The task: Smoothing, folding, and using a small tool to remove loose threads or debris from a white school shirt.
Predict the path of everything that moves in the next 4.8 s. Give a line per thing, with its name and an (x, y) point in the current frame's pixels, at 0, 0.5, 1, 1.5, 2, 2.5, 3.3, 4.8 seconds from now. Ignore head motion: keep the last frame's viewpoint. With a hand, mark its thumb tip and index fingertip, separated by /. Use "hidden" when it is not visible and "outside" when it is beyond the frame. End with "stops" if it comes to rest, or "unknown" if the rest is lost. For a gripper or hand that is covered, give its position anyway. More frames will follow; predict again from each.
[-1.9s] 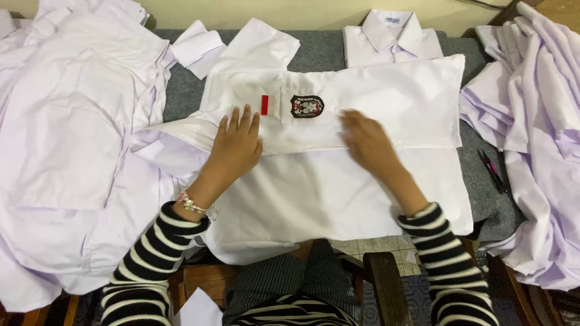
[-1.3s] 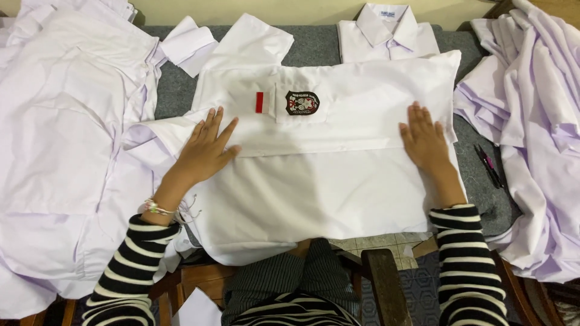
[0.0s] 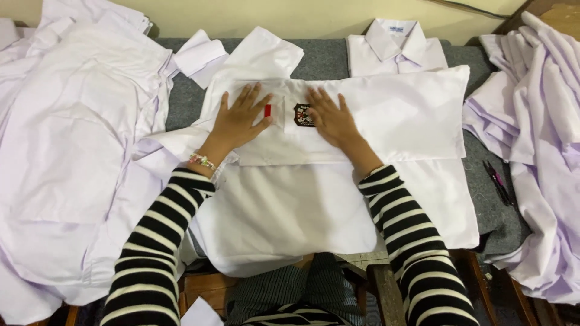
left hand: (272, 116)/(270, 96) (262, 108)/(254, 83) (260, 106)/(247, 80) (259, 108)/(248, 85) (259, 107)/(248, 82) (250, 102)/(233, 80) (270, 125)/(262, 101) (323, 222)/(314, 190)
right hand: (307, 108)/(307, 95) (391, 91)/(397, 76) (420, 84)/(435, 70) (245, 83)/(241, 66) (253, 50)/(251, 34) (269, 132)/(263, 111) (328, 185)/(323, 164) (376, 206)/(373, 178)

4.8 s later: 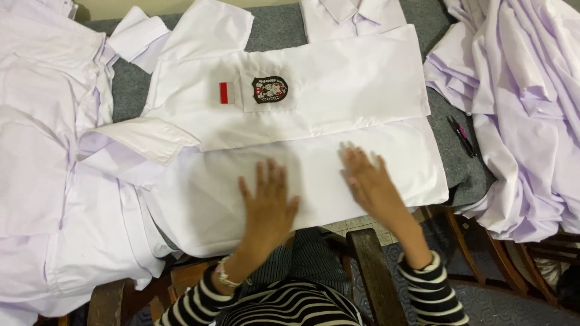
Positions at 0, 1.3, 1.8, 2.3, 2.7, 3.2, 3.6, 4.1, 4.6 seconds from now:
left hand: (296, 199)/(283, 169) (205, 184)/(202, 158) (206, 184)/(207, 159) (209, 206)/(216, 224) (247, 225)/(244, 191) (248, 210)/(258, 194) (219, 190)/(212, 165) stops
right hand: (345, 177)/(340, 149) (256, 242)/(240, 217) (261, 230)/(245, 206) (297, 199)/(290, 194) (327, 186)/(320, 163) (390, 155)/(409, 134) (358, 158)/(361, 139) (414, 139)/(420, 124) (435, 146)/(444, 130)

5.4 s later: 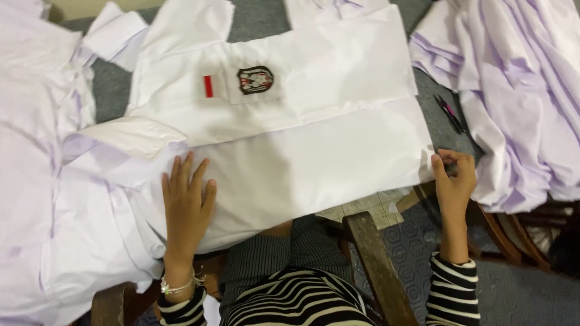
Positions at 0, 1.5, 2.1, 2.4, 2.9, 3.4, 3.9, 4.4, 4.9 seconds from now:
left hand: (213, 184)/(207, 160) (394, 228)/(410, 220) (264, 191)/(281, 186) (197, 185)/(206, 175) (173, 182)/(180, 169) (227, 155)/(238, 150) (228, 109)/(223, 100) (215, 97)/(212, 102) (304, 127)/(297, 127)
right hand: (436, 157)/(441, 152) (467, 177)/(471, 167) (385, 168)/(380, 153) (382, 160)/(381, 157) (453, 120)/(451, 130) (279, 115)/(278, 107) (283, 99)/(288, 100) (410, 96)/(415, 102) (336, 138)/(336, 135)

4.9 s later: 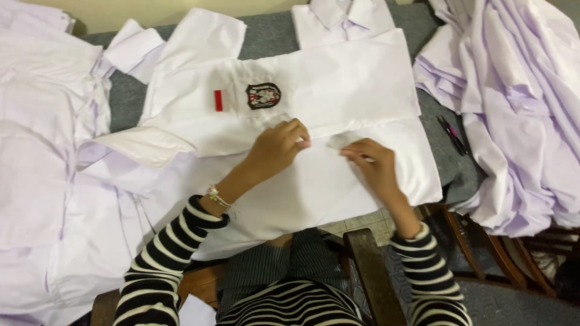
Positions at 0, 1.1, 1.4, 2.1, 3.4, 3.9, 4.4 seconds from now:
left hand: (309, 142)/(303, 142) (331, 179)/(338, 157) (323, 219)/(338, 195) (175, 175)/(178, 163) (176, 155)/(167, 150) (176, 154)/(169, 151) (171, 160)/(171, 157)
right hand: (340, 154)/(340, 151) (442, 141)/(457, 126) (377, 152)/(371, 143) (275, 194)/(263, 169) (190, 136)/(201, 144) (186, 154)/(190, 148) (190, 154)/(199, 153)

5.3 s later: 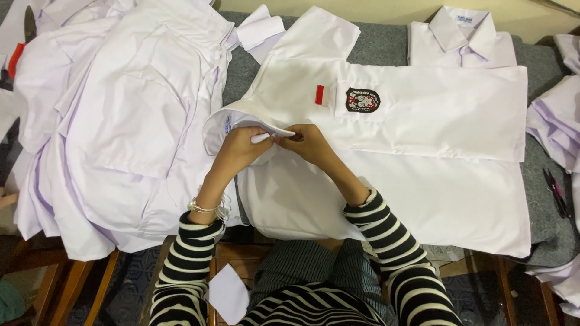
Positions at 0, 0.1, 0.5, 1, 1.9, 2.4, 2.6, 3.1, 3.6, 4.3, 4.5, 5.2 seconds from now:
left hand: (280, 135)/(274, 135) (280, 137)/(275, 135) (271, 132)/(267, 119) (264, 130)/(254, 121) (249, 129)/(256, 130) (250, 131)/(260, 133) (251, 131)/(260, 134) (255, 135)/(263, 134) (258, 137)/(264, 134) (255, 136)/(264, 138) (285, 159)/(284, 152) (285, 136)/(266, 141)
right hand: (275, 142)/(277, 138) (277, 143)/(280, 137) (277, 138)/(286, 132) (280, 143)/(287, 132) (283, 135)/(286, 137) (283, 135)/(286, 140) (284, 138)/(286, 135) (290, 136)/(293, 126) (297, 136)/(294, 138) (292, 137)/(290, 125) (288, 134)/(288, 126) (281, 139)/(283, 133)

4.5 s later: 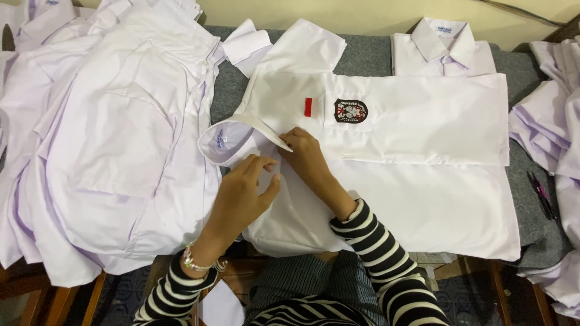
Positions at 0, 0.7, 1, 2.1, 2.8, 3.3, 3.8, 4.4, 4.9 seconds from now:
left hand: (276, 175)/(274, 168) (275, 151)/(256, 156) (269, 145)/(255, 153) (264, 147)/(251, 145) (264, 144)/(255, 147) (234, 156)/(229, 128) (236, 147)/(229, 161) (212, 140)/(209, 141) (226, 129)/(217, 133)
right hand: (278, 148)/(278, 139) (272, 153)/(273, 146) (268, 151)/(270, 148) (270, 149)/(271, 149) (270, 147)/(271, 147) (266, 152)/(270, 141) (269, 150)/(267, 139) (265, 162)/(252, 141) (263, 166)/(263, 135)

